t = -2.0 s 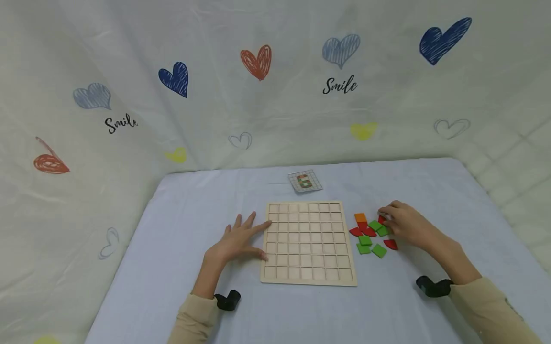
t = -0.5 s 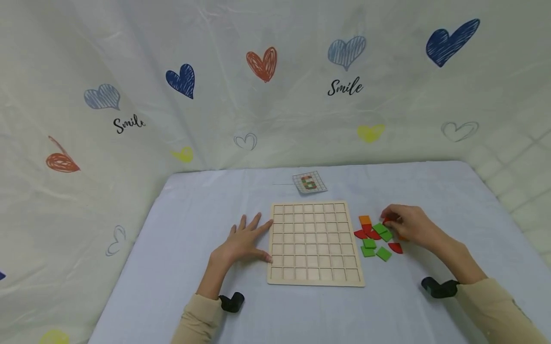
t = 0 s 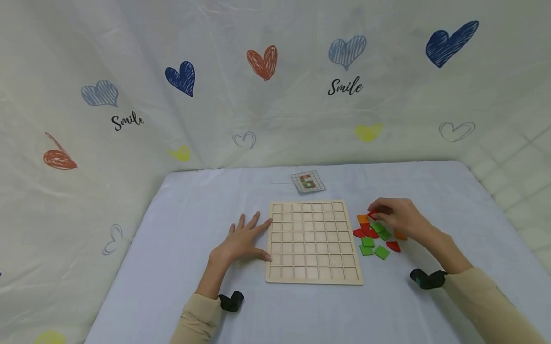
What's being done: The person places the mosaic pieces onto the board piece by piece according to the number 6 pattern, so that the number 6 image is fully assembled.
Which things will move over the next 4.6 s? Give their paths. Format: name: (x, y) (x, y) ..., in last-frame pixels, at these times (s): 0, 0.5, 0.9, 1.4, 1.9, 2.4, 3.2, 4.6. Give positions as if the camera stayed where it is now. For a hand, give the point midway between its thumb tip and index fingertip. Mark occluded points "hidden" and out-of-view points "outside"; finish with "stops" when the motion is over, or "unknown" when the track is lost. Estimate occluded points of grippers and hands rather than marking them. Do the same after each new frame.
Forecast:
red quarter-circle tile: (373, 215) (355, 214) (337, 214) (323, 216) (320, 217) stops
right hand: (379, 215) (361, 214) (342, 215) (326, 216) (322, 214) (323, 214) (347, 216) (366, 218)

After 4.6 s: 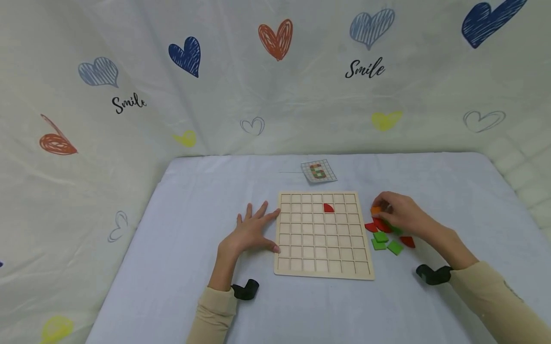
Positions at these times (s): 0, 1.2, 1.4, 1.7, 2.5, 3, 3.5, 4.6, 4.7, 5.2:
orange square tile: (376, 211) (363, 205) (359, 204) (349, 204) (327, 206) (319, 206) stops
right hand: (381, 213) (371, 207) (367, 206) (359, 205) (335, 207) (326, 209) (325, 209) (354, 213) (358, 214) (377, 224)

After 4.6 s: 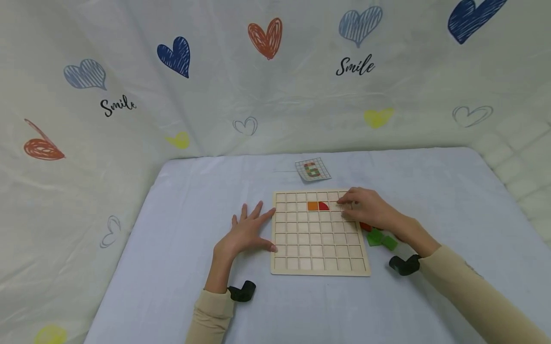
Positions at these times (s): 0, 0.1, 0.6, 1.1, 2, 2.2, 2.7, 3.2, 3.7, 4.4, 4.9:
red quarter-circle tile: (365, 226) (365, 226) (365, 226) (366, 224) (364, 219) (360, 216) (344, 213) (327, 208) (313, 207) (303, 207) (301, 207)
right hand: (348, 210) (352, 211) (371, 220) (371, 228) (369, 222) (365, 218) (350, 212) (332, 205) (320, 203) (310, 203) (308, 206)

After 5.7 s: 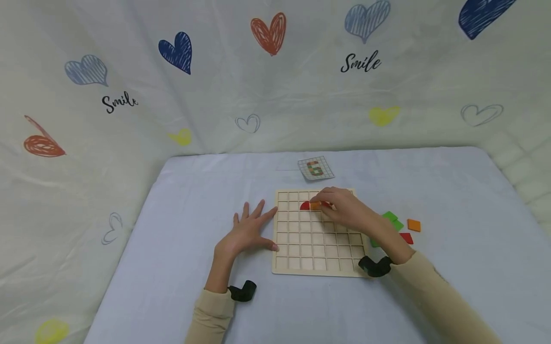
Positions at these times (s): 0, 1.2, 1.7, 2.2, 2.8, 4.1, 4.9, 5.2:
green square tile: (390, 217) (390, 217) (390, 217) (387, 216) (389, 217) (367, 210) (339, 209) (327, 211)
right hand: (322, 206) (378, 203) (392, 211) (393, 217) (392, 220) (374, 211) (348, 211) (336, 212)

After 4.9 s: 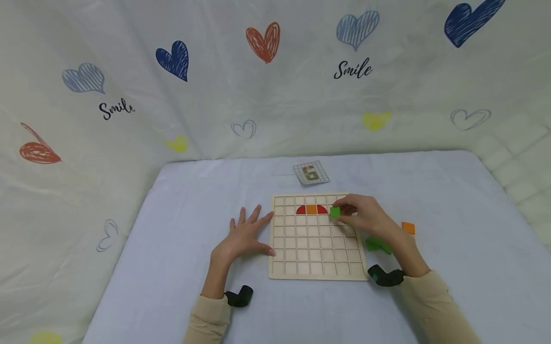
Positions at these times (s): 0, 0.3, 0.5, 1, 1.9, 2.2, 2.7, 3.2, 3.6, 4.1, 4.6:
green square tile: (335, 212) (323, 214) (316, 215) (305, 218) stops
right hand: (344, 214) (331, 215) (324, 217) (311, 220) (306, 222) (308, 221) (321, 221) (343, 223) (367, 224) (404, 226) (418, 230)

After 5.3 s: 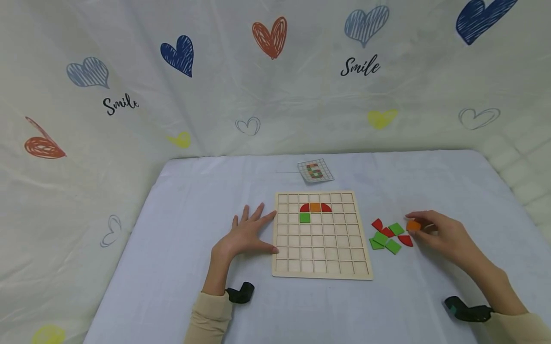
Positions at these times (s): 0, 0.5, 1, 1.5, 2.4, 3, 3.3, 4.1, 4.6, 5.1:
orange square tile: (413, 226) (412, 226) (398, 224) (376, 223) (341, 224) (319, 226) (313, 227) (305, 228) stops
right hand: (419, 227) (419, 228) (406, 226) (385, 224) (350, 227) (328, 229) (321, 229) (313, 230) (316, 230) (334, 230)

